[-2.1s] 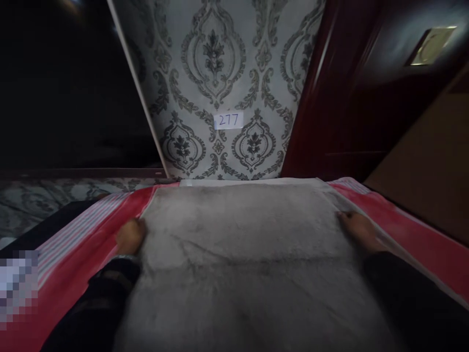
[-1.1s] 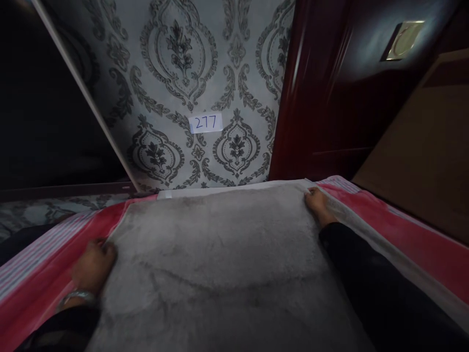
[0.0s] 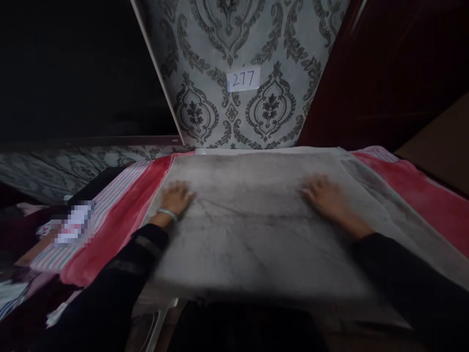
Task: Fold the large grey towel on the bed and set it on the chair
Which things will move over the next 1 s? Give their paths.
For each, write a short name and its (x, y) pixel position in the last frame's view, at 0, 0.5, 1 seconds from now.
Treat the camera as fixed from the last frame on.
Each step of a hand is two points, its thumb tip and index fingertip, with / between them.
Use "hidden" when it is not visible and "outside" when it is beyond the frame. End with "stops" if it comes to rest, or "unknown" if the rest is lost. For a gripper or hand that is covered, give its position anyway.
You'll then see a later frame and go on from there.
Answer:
large grey towel: (253, 220) (261, 224) (268, 234)
left hand: (194, 197)/(191, 188) (187, 226)/(186, 211) (222, 248)/(223, 229)
right hand: (305, 192)/(305, 183) (342, 221)/(343, 207) (318, 241)/(312, 223)

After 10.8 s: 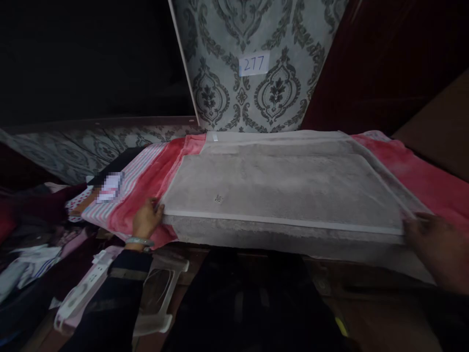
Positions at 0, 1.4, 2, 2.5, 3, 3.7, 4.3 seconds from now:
large grey towel: (273, 188) (274, 191) (269, 196) (271, 195) (252, 188) (260, 182) (257, 182)
left hand: (165, 205)/(161, 202) (165, 215)/(175, 204) (161, 222)/(169, 212) (157, 226)/(166, 219) unknown
right hand: (404, 217)/(410, 208) (348, 234)/(330, 218) (341, 241)/(332, 224) (338, 237)/(330, 222) (366, 232)/(356, 211) (388, 229)/(371, 204) (434, 237)/(423, 219)

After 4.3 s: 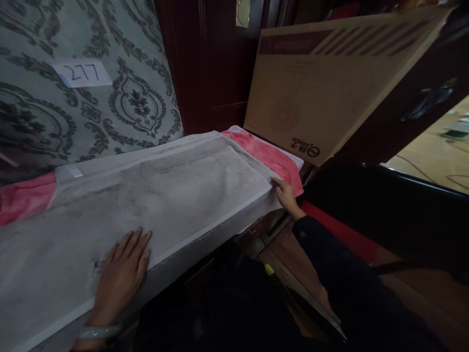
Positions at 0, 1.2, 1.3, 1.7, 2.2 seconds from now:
large grey towel: (150, 213) (156, 205) (158, 202) (162, 203) (159, 200)
left hand: (146, 252)/(150, 233) (238, 214)/(241, 199) (242, 207)/(244, 193) (200, 177)/(196, 167) (218, 165)/(216, 158)
right hand: (274, 188)/(268, 179) (264, 183)/(270, 184) stops

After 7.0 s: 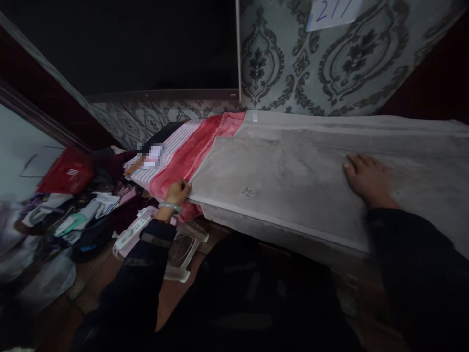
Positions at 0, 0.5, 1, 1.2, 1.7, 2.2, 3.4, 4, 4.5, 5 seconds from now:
large grey towel: (308, 184) (305, 182) (303, 182) (299, 182) (297, 185) (296, 182) (289, 184) (289, 179) (293, 184) (289, 188)
left hand: (189, 185)/(188, 190) (198, 175)/(192, 185) (206, 153)/(204, 157) (213, 144)/(210, 144) (229, 145)/(226, 139) (246, 143)/(242, 134) unknown
right hand: (346, 163)/(349, 158) (345, 164)/(347, 157) (343, 163)/(344, 157) (342, 163)/(343, 156) (344, 161)/(345, 153) (362, 150)/(362, 143) (352, 153)/(355, 146) (408, 153)/(411, 145) (441, 159)/(447, 152) (440, 160)/(445, 153)

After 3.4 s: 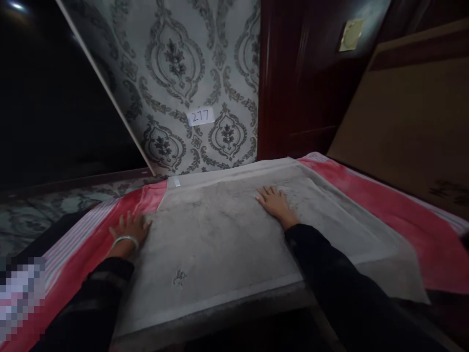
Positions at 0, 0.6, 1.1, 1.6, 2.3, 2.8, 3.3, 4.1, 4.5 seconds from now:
right hand: (258, 197)/(258, 189) (284, 186)/(284, 180) (299, 185)/(300, 179) (299, 185)/(299, 179) (300, 186)/(301, 180) (295, 228)/(289, 213) (340, 251)/(330, 234) (347, 260)/(328, 244) (344, 261)/(328, 249)

